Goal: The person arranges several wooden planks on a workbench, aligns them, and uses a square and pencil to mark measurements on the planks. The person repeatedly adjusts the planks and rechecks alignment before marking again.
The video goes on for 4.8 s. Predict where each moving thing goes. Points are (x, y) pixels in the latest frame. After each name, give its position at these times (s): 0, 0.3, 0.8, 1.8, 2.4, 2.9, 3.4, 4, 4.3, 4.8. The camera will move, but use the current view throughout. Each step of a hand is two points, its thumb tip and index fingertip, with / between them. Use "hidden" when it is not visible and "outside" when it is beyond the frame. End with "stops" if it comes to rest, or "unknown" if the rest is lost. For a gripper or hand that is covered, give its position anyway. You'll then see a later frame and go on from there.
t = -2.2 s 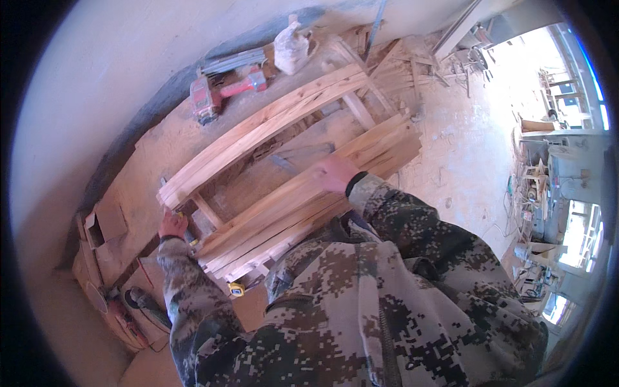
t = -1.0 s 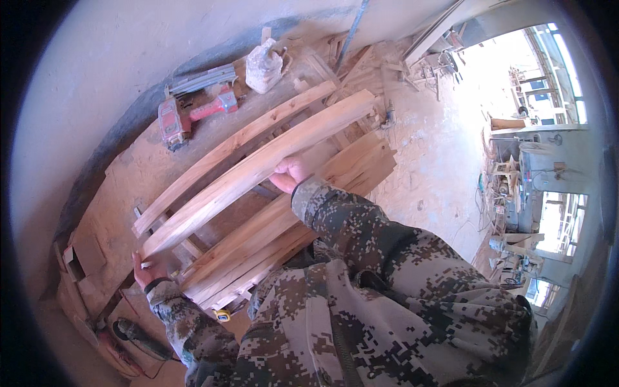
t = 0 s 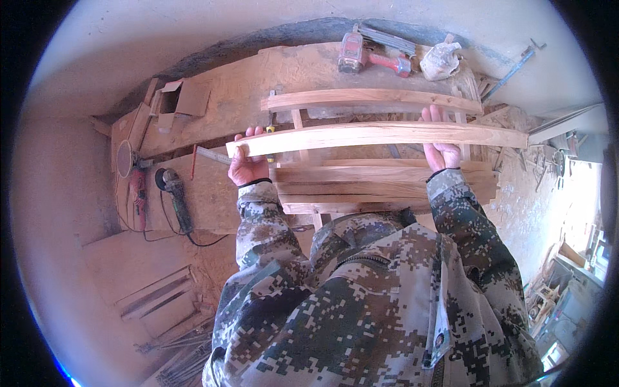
long wooden plank with pale grain: (372, 134) (387, 134) (395, 137) (394, 135) (386, 141) (379, 135) (363, 132) (381, 118) stops
left hand: (236, 149)/(239, 135) (239, 136)/(254, 129) (249, 126)/(258, 127) (249, 141)/(250, 137) (254, 142)/(253, 140) (221, 151)/(227, 148) (335, 233)/(331, 219) (358, 248)/(353, 237) (364, 223)/(355, 210) (377, 194)/(357, 172)
right hand: (436, 138)/(440, 109) (436, 146)/(438, 121) (439, 139)/(430, 130) (429, 140)/(425, 133) (420, 144)/(418, 140) (436, 153)/(433, 146) (459, 147)/(457, 132) (475, 134)/(470, 122) stops

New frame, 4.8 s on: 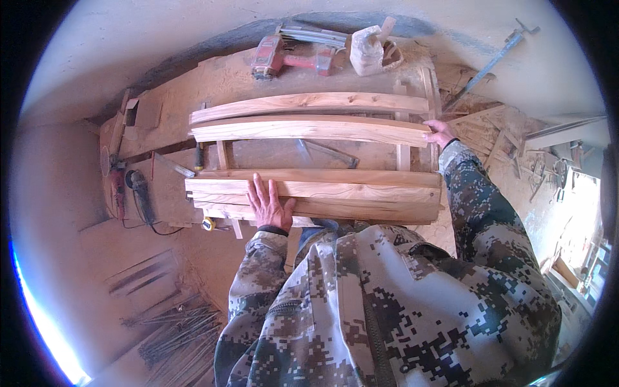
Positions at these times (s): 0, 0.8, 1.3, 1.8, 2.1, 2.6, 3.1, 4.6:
long wooden plank with pale grain: (309, 127) (313, 125) (316, 126) (313, 133) (310, 138) (291, 139) (294, 137) (300, 133)
long wooden plank with dark knots: (308, 100) (308, 100) (308, 100) (308, 100) (308, 100) (308, 100) (308, 100) (290, 102)
right hand: (422, 136)/(422, 123) (423, 130)/(424, 125) (424, 132)/(424, 122) (423, 144)/(427, 127) (431, 147)/(424, 132) (387, 106)/(382, 92) (345, 146)/(340, 127) (372, 112)/(372, 101)

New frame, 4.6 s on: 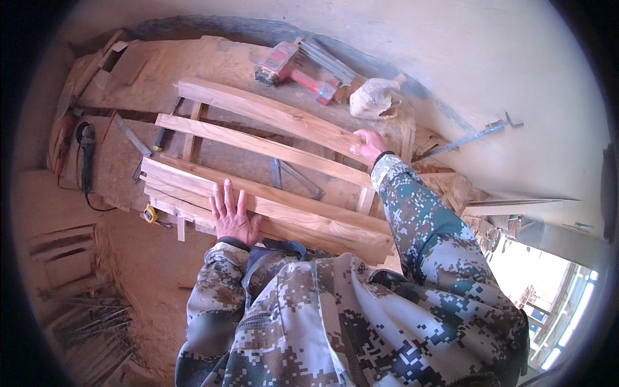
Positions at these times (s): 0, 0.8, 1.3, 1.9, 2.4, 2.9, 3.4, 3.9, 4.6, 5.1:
long wooden plank with dark knots: (274, 113) (254, 127) (283, 127) stops
long wooden plank with streaks and small knots: (262, 206) (262, 206) (262, 206) (261, 199) (268, 196) (281, 177) (285, 174) (284, 174) (278, 179) (279, 178)
left hand: (260, 216)/(244, 190) (265, 216)/(246, 189) (255, 210)/(238, 184) (201, 220)/(180, 206) (197, 216)/(178, 204) (249, 193)/(249, 163) (185, 161)/(175, 144) (149, 153)/(149, 146) (149, 145)/(150, 132) (158, 139)/(154, 132)
right hand: (350, 148)/(353, 138) (336, 166)/(339, 145) (342, 171)/(337, 144) (379, 241)/(383, 222) (378, 230)/(383, 217) (403, 205)/(402, 216) (409, 196)/(403, 199) (410, 195)/(404, 200) (404, 200)/(403, 211) (416, 200)/(412, 207)

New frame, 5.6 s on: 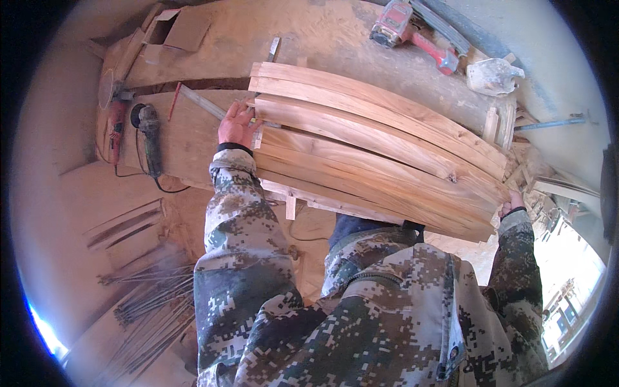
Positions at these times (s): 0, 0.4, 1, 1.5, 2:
long wooden plank with streaks and small knots: (381, 141) (388, 134) (404, 145) (394, 149) (394, 152)
left hand: (246, 112)/(236, 102) (231, 108)/(235, 100) (192, 125)/(188, 118) (197, 158)/(187, 149) (219, 161)/(216, 153)
right hand: (510, 187)/(508, 196) (515, 188)/(509, 185) (519, 175)/(514, 180) (523, 167)/(518, 164) (519, 160)/(512, 160)

